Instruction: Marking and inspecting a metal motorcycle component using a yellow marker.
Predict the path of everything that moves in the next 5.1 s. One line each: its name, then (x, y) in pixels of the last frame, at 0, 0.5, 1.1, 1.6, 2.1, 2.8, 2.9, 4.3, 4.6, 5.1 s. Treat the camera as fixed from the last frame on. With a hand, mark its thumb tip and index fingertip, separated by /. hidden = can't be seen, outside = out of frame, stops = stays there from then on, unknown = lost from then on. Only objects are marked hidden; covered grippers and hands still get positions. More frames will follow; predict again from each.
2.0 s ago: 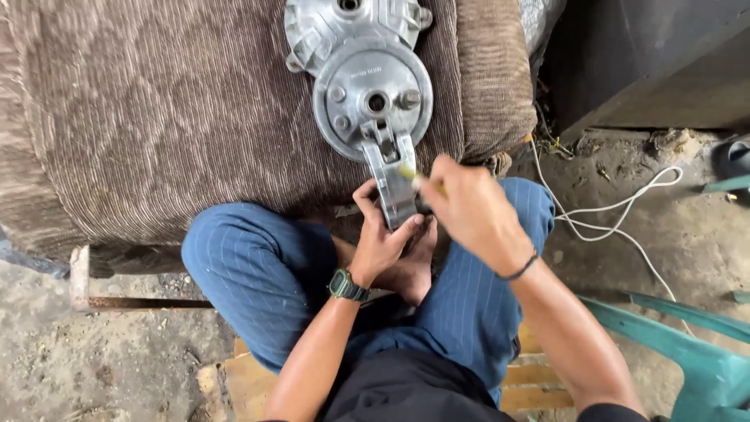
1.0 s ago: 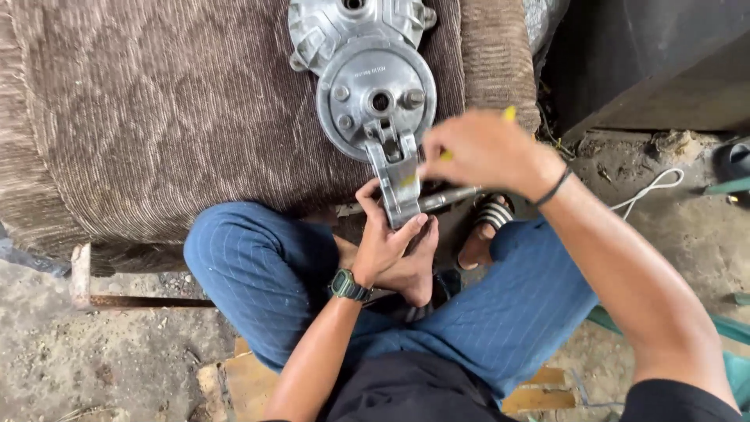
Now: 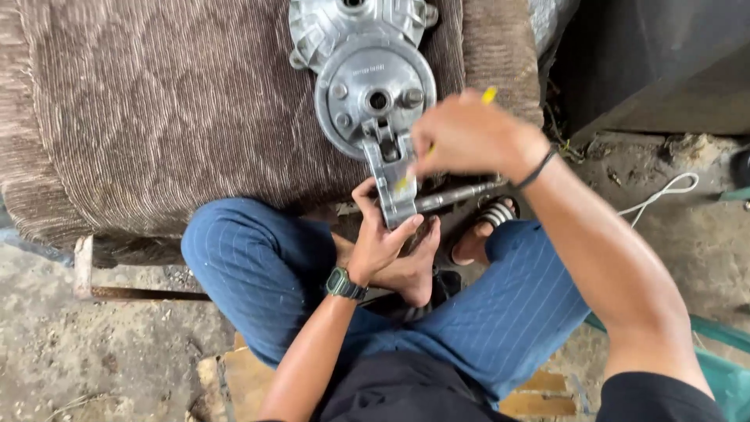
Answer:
yellow marker: (445, 140) (440, 156) (444, 142) (434, 161) (441, 144) (446, 125) (444, 129) (424, 156) (422, 146) (424, 137)
right hand: (406, 172)/(428, 168) (404, 192)/(424, 177) (407, 175)/(425, 167) (401, 196)/(423, 178) (399, 178)/(423, 167) (401, 153)/(427, 150) (393, 156)/(426, 152) (386, 198)/(411, 171) (384, 194)/(408, 164) (388, 191)/(413, 153)

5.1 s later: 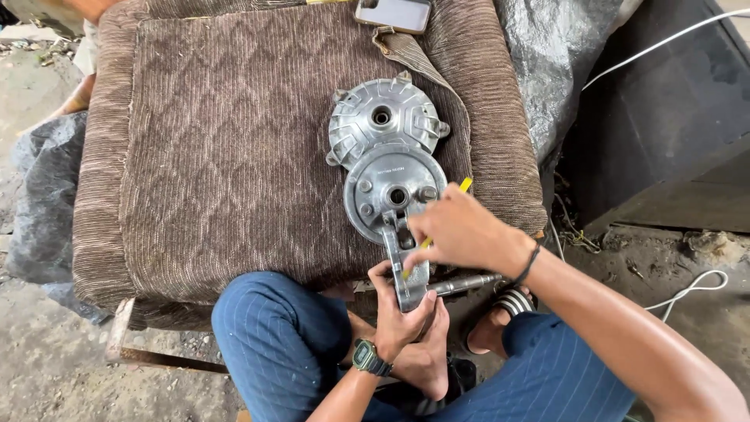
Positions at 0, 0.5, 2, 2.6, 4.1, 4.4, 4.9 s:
yellow marker: (436, 230) (437, 222) (434, 234) (445, 215) (442, 224) (446, 219) (441, 222)
right hand: (402, 276)/(426, 242) (402, 266)/(430, 235) (398, 280)/(429, 248) (409, 254)/(436, 226) (404, 270)/(433, 234) (408, 259)/(438, 231) (403, 268)/(432, 237)

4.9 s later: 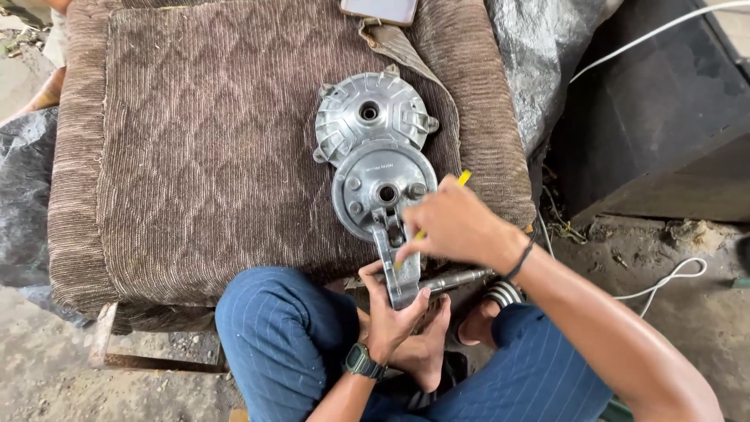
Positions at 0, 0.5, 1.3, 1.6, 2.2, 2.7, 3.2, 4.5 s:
yellow marker: (431, 222) (427, 227) (424, 229) (427, 219) (440, 209) (439, 207) (438, 211) (427, 226)
right hand: (393, 269)/(422, 236) (391, 275)/(419, 244) (391, 282)/(414, 242) (393, 270)/(417, 227) (402, 249)/(430, 217) (403, 249)/(432, 216) (401, 258)/(429, 219) (391, 274)/(420, 233)

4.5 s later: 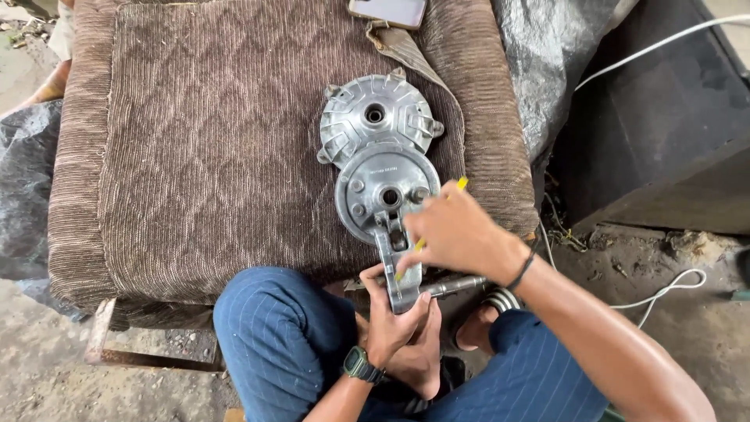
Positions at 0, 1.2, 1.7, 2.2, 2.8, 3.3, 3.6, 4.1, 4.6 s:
yellow marker: (430, 230) (446, 214) (445, 210) (441, 214) (445, 213) (444, 207) (445, 211) (443, 213) (435, 219)
right hand: (394, 277)/(423, 237) (406, 256)/(437, 220) (410, 253)/(436, 217) (403, 262)/(430, 218) (407, 255)/(436, 223) (406, 246)/(434, 214) (409, 250)/(438, 218) (407, 253)/(436, 221) (399, 263)/(423, 230)

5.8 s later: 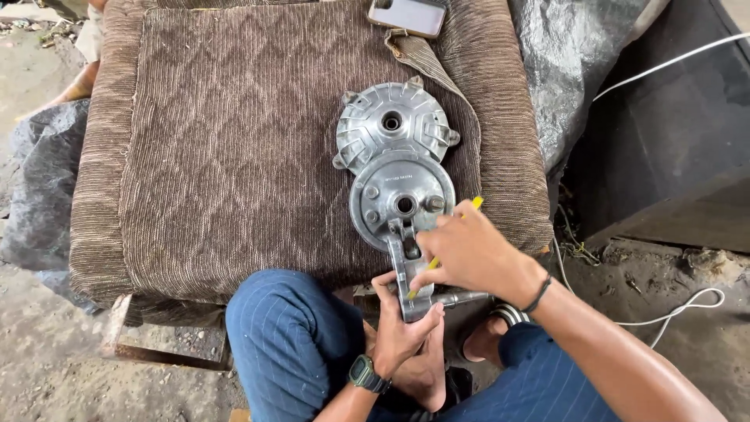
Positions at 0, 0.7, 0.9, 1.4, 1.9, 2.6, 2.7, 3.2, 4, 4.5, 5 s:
yellow marker: (444, 250) (462, 221) (450, 232) (445, 241) (443, 249) (451, 225) (441, 247) (451, 242) (458, 237) (467, 222) (452, 230)
right hand: (409, 294)/(438, 257) (422, 258)/(452, 227) (409, 277)/(440, 240) (407, 285)/(438, 253) (407, 292)/(436, 258) (411, 266)/(443, 237) (404, 291)/(435, 256) (412, 285)/(444, 246) (416, 278)/(445, 237) (426, 258)/(458, 231) (413, 272)/(444, 237)

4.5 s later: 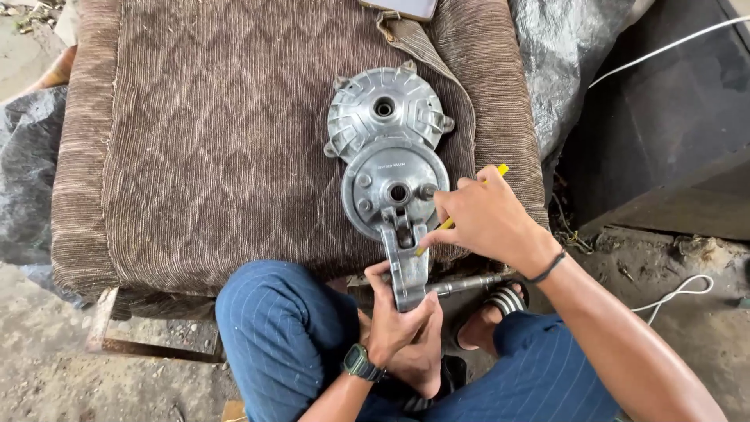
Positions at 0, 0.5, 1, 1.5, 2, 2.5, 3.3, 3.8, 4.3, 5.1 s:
yellow marker: (461, 211) (446, 219) (443, 226) (436, 238) (442, 237) (457, 220) (458, 215) (444, 230) (442, 244) (450, 233)
right hand: (419, 247)/(451, 220) (406, 262)/(437, 226) (404, 272)/(435, 233) (399, 284)/(428, 247) (402, 281)/(437, 244) (413, 259)/(443, 225) (416, 251)/(448, 223) (405, 270)/(434, 232) (404, 286)/(434, 252) (406, 276)/(440, 232)

